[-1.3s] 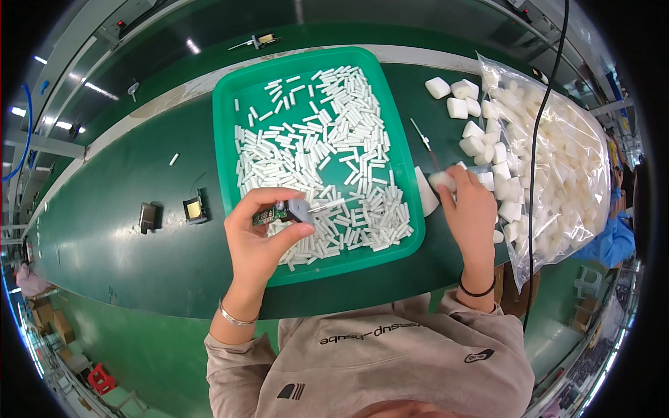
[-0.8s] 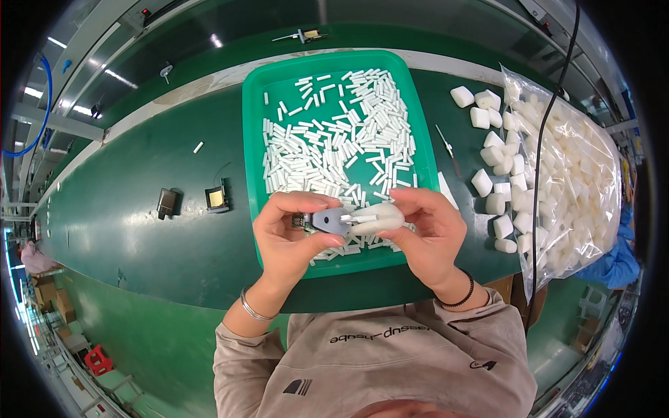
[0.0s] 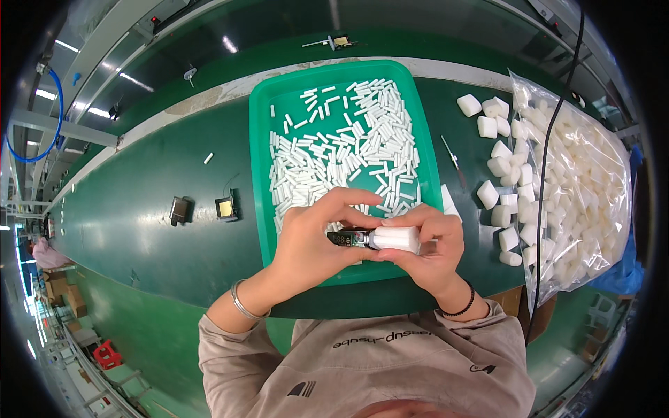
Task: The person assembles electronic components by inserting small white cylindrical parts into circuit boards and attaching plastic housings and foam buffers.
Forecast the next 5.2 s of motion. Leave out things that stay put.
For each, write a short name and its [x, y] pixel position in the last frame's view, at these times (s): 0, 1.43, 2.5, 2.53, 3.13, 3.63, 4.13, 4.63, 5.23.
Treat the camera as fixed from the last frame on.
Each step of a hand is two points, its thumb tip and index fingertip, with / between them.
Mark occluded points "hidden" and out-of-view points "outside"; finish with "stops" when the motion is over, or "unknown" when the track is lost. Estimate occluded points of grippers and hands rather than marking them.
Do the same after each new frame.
circuit board module with grey cap: [352, 238] [480, 53] stops
circuit board module with grey cap: [340, 42] [288, 108] [356, 193] [356, 194] [286, 195] [312, 213] [336, 233] [329, 223] [299, 235]
white foam buffer: [396, 239] [489, 49] stops
white foam buffer: hidden hidden hidden hidden hidden hidden hidden [497, 182] [381, 215]
small white tube: hidden hidden hidden hidden [377, 209] [354, 225] [367, 237] [375, 218] [351, 217]
left hand: [377, 251]/[374, 200] [306, 137]/[276, 105] [354, 210]/[347, 180] [357, 211]/[348, 181] [313, 212]/[300, 174] [340, 233]/[319, 190] [358, 253]/[349, 222] [351, 238]/[345, 209] [332, 243]/[314, 210]
right hand: [376, 264]/[409, 240] [455, 141]/[460, 140] [411, 200]/[418, 191] [407, 202]/[413, 193] [383, 213]/[381, 200] [363, 233]/[361, 223] [379, 245]/[383, 233] [497, 190]/[502, 183] [386, 223]/[389, 194]

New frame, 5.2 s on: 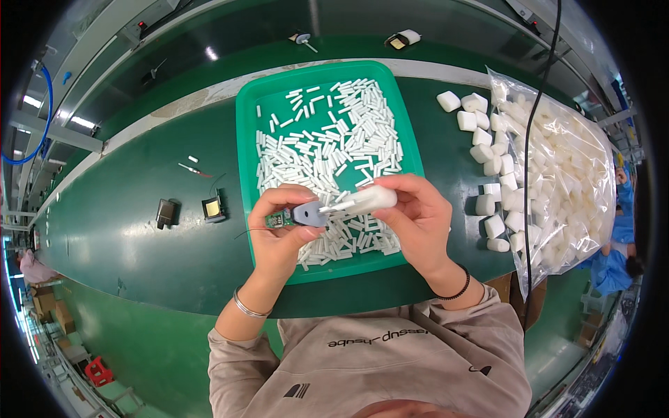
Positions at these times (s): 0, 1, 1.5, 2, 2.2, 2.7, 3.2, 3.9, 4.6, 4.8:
circuit board module with grey cap: [295, 216] [249, 62] [283, 42] stops
circuit board module with grey cap: [301, 39] [301, 39] [353, 20] [366, 90] [340, 174] [333, 184] [345, 205] [333, 194] [327, 209] [330, 210]
white foam buffer: [371, 200] [273, 59] [297, 45] stops
white foam buffer: hidden hidden hidden hidden hidden hidden hidden [486, 152] [372, 207] [370, 207]
small white tube: hidden hidden hidden [406, 183] [405, 183] [398, 186] [373, 206] [367, 202] hidden hidden
left hand: [323, 233]/[304, 201] [258, 68]/[242, 67] [338, 41]/[352, 31] [351, 141]/[337, 108] [348, 206]/[340, 164] [340, 203]/[335, 172] [361, 221]/[358, 188] [341, 216]/[326, 191] [349, 229]/[335, 204] [352, 229]/[339, 202]
right hand: [375, 210]/[376, 181] [372, 228]/[371, 189] [371, 238]/[363, 223] [407, 186]/[406, 178] [406, 189]/[405, 177] [398, 194]/[396, 184] [383, 207]/[383, 198] [485, 162]/[498, 144] [374, 224]/[379, 203] [370, 225]/[379, 197]

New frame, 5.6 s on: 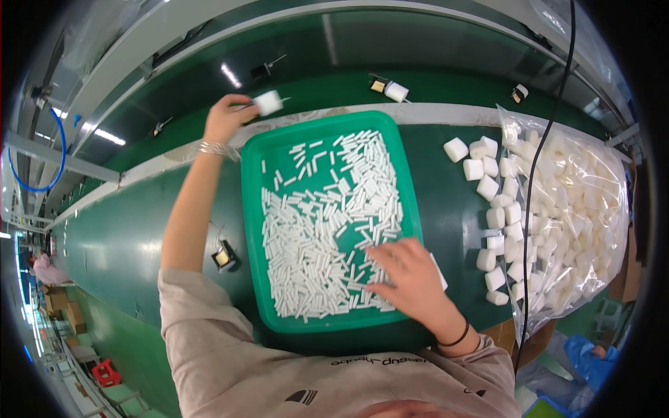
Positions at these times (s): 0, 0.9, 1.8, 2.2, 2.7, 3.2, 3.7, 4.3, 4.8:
circuit board module with grey cap: [246, 111] [259, 121] stops
circuit board module with grey cap: [261, 71] [301, 120] [326, 281] [335, 286] [341, 287] [310, 269] [317, 273] [329, 281] [329, 284]
white foam buffer: [269, 102] [364, 63] stops
white foam buffer: hidden hidden [472, 164] [472, 164] [472, 164] [479, 144] [352, 279] [360, 288] [361, 288]
small white tube: hidden hidden [397, 260] [374, 283] [365, 288] [356, 255] [350, 272] hidden hidden
left hand: [257, 109]/[250, 101] [289, 95]/[315, 105] [350, 283]/[347, 262] [357, 297]/[354, 270] [358, 299]/[357, 274] [335, 273]/[327, 251] [336, 288]/[320, 259] [348, 297]/[340, 274] [351, 293]/[343, 264]
right hand: [375, 287]/[372, 251] [377, 273]/[379, 262] [394, 264]/[393, 255] [377, 283]/[378, 276] [380, 293]/[374, 282] [475, 140]/[481, 129] [366, 283]/[365, 254] [360, 297]/[370, 284] [355, 299]/[371, 259]

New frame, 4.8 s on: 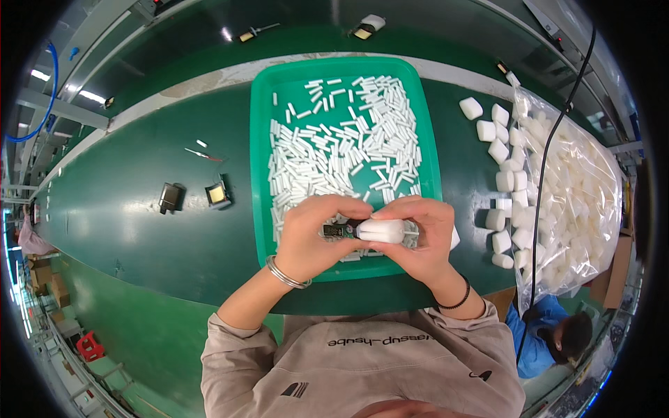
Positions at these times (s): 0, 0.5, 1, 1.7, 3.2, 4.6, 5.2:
circuit board module with grey cap: [341, 230] [202, 49] [276, 41] stops
circuit board module with grey cap: [247, 37] [247, 37] [284, 30] [354, 137] [355, 224] [341, 208] [359, 226]
white foam buffer: [382, 231] [209, 40] [283, 28] stops
white foam buffer: [499, 152] [499, 152] [499, 152] [499, 152] [499, 152] [398, 210] [398, 233]
small white tube: hidden hidden hidden [397, 189] [384, 228] [380, 202] hidden
left hand: [367, 239]/[363, 203] [185, 70]/[180, 67] [279, 37]/[275, 23] [324, 141]/[329, 114] [371, 241]/[361, 182] [350, 222]/[337, 193] [369, 242]/[364, 186]
right hand: [372, 246]/[397, 197] [373, 252]/[371, 232] [368, 235]/[372, 230] [398, 200]/[398, 189] [390, 235]/[396, 224] [390, 221]/[397, 195] [377, 247]/[398, 229]

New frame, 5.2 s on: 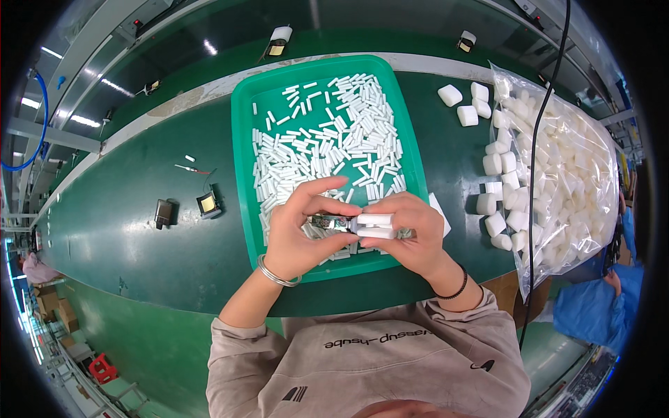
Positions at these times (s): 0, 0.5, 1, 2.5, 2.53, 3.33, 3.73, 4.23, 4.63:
circuit board module with grey cap: [334, 223] [331, 219] [332, 225] [225, 47] stops
circuit board module with grey cap: [152, 87] [152, 87] [152, 87] [220, 43] [225, 44] [301, 171] [327, 208] [331, 217] [312, 202]
white foam buffer: [375, 226] [371, 223] [372, 226] [231, 33] stops
small white tube: hidden hidden hidden hidden hidden [366, 213] [370, 209] [365, 222] [371, 194]
left hand: [355, 238]/[343, 184] [355, 239]/[339, 178] [356, 236]/[344, 183] [223, 64]/[211, 52] [235, 63]/[220, 53] [315, 196]/[312, 161] [356, 226]/[349, 197] [364, 237]/[352, 201] [348, 207]/[342, 181]
right hand: [364, 243]/[382, 222] [366, 250]/[382, 226] [367, 240]/[398, 224] [360, 240]/[359, 229] [358, 239]/[358, 228] [368, 219]/[366, 209] [374, 216]/[376, 207] [375, 230]/[378, 217] [460, 98]/[451, 79]

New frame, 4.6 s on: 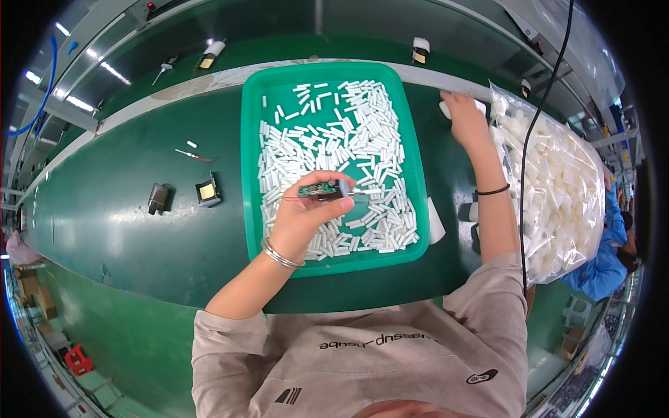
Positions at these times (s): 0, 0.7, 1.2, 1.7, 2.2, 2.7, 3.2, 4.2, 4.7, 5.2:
circuit board module with grey cap: [325, 190] [322, 198] [343, 217] [362, 232] [138, 90] [150, 80] stops
circuit board module with grey cap: [169, 63] [169, 63] [169, 63] [169, 63] [169, 63] [208, 27] [285, 61] [347, 196] [335, 213] [330, 199]
white foam buffer: [446, 108] [384, 198] [384, 219] [387, 227] [150, 78] [153, 67] stops
small white tube: hidden hidden hidden hidden hidden hidden [368, 218] [376, 208] stops
left hand: [349, 204]/[344, 179] [353, 222]/[330, 187] [364, 231]/[350, 206] [363, 245]/[359, 219] [145, 84]/[136, 89] [243, 49]/[224, 48] [307, 82]/[299, 66] [372, 216]/[371, 186] [362, 227]/[350, 188] [351, 211]/[338, 188]
right hand: [454, 112]/[448, 93] [380, 212]/[384, 186] [372, 244]/[398, 224] [373, 244]/[389, 208] [356, 247]/[350, 213] [360, 244]/[357, 229] [372, 220]/[374, 210] [377, 213]/[375, 201] [380, 221]/[375, 211] [458, 138]/[472, 133]

